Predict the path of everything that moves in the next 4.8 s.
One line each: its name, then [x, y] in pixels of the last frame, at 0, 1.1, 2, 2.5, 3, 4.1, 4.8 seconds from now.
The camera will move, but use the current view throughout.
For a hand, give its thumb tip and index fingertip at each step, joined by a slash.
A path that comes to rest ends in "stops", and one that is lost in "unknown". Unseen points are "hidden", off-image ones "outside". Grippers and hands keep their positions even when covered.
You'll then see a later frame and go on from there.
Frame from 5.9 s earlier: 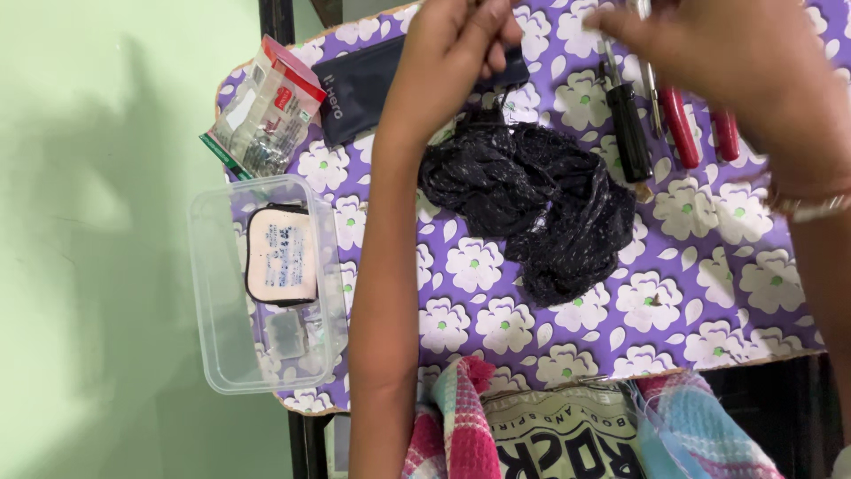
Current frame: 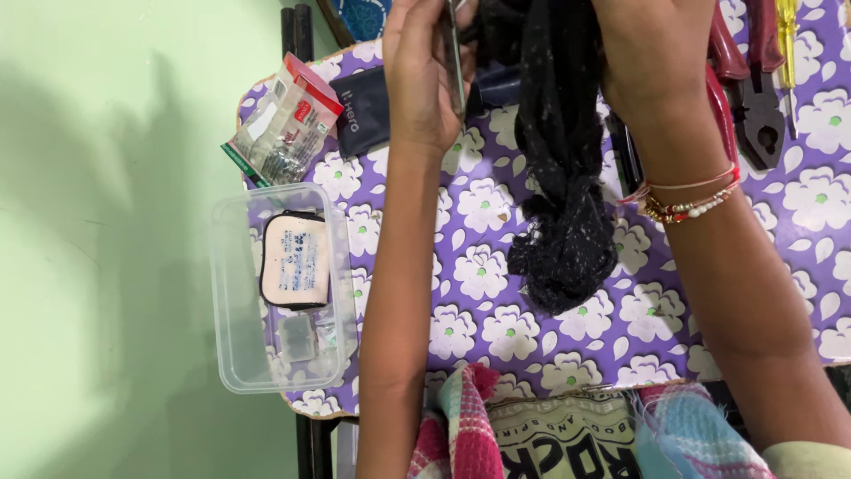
silver metal wrench: [452, 51] [497, 63] [418, 43] [462, 52] hidden [442, 45] [464, 60]
black cloth rag: [561, 153] [557, 182] [550, 191] [553, 157] [553, 196] [554, 156] [548, 170]
left hand: outside/[444, 2] [476, 10]/outside outside outside outside outside outside
right hand: outside [520, 32]/[500, 9] [492, 127]/[458, 113] outside/[540, 18] [505, 54]/[467, 16] outside/[566, 12] [512, 33]/[488, 6]

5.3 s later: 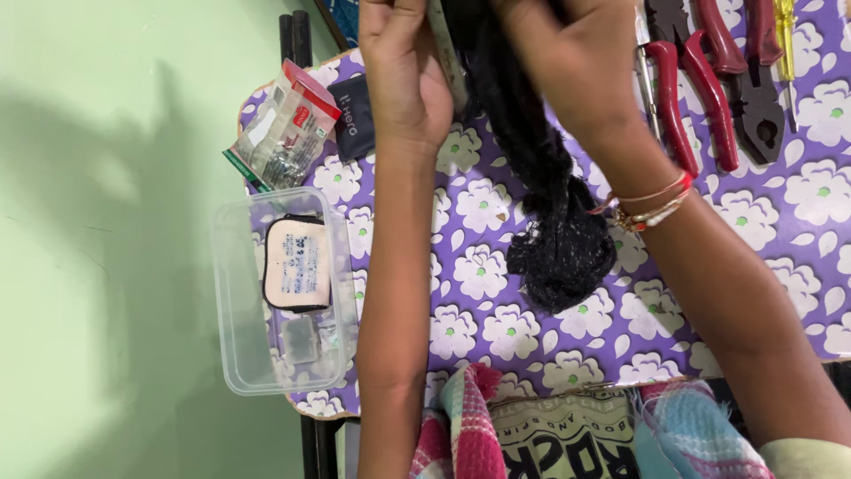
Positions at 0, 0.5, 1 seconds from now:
black cloth rag: [539, 160] [541, 170] [544, 181]

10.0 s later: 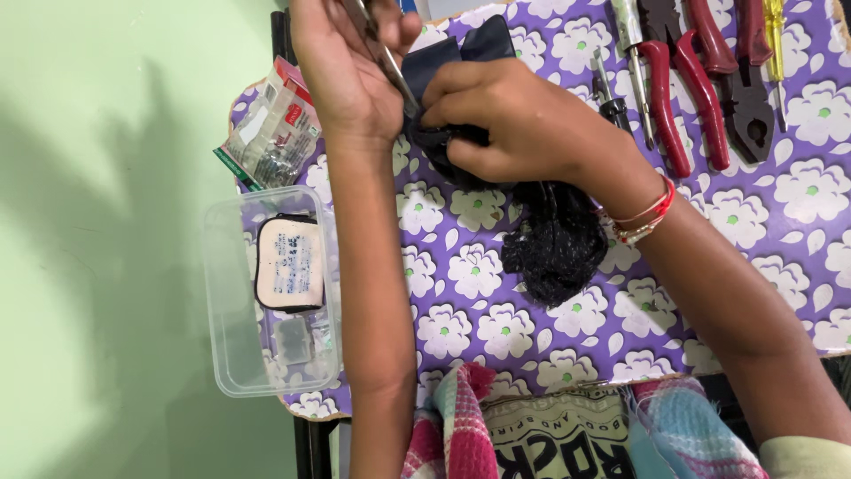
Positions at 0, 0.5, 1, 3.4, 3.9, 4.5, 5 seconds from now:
silver metal wrench: [382, 55] [375, 44] hidden [438, 89] [428, 76] [414, 38] [431, 2]
black cloth rag: [543, 200] [523, 161] [518, 172] [530, 185] [536, 187] [535, 194] [522, 176]
left hand: outside outside/[360, 13] outside outside outside/[409, 1] outside outside
right hand: [456, 142]/[436, 118] [491, 54]/[469, 38] [492, 26]/[478, 4] [478, 57]/[450, 30] [469, 83]/[441, 59] [474, 105]/[445, 79] [476, 60]/[458, 29]

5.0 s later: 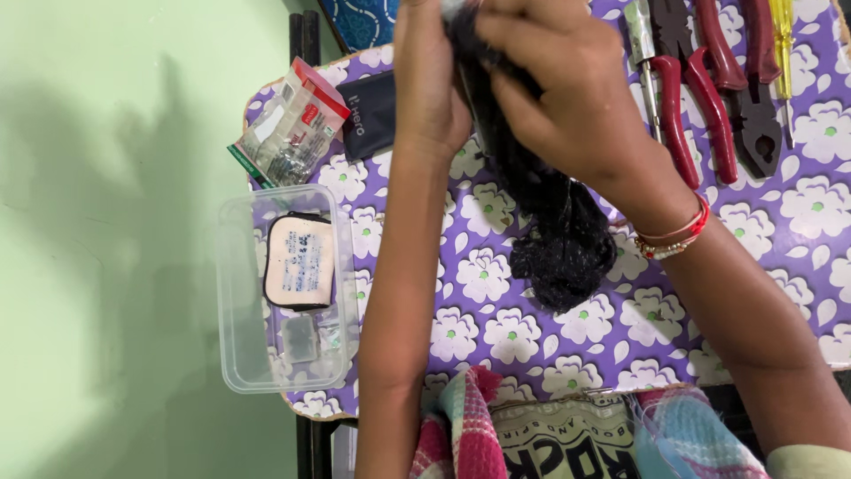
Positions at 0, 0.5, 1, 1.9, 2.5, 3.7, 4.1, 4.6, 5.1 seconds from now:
silver metal wrench: [453, 13] [410, 58] [409, 55] hidden hidden [429, 51] [451, 61] [480, 74] [488, 76]
black cloth rag: [539, 184] [553, 222] [536, 208] [552, 164] [542, 182] [545, 191] stops
left hand: outside outside outside outside/[508, 14] outside outside outside outside outside
right hand: [499, 70]/[483, 39] [479, 155]/[456, 130] [459, 160]/[446, 126] [553, 13]/[549, 3] [507, 60]/[487, 35] [509, 75]/[488, 49] [504, 54]/[497, 13] [519, 43]/[505, 11] [518, 49]/[499, 26]

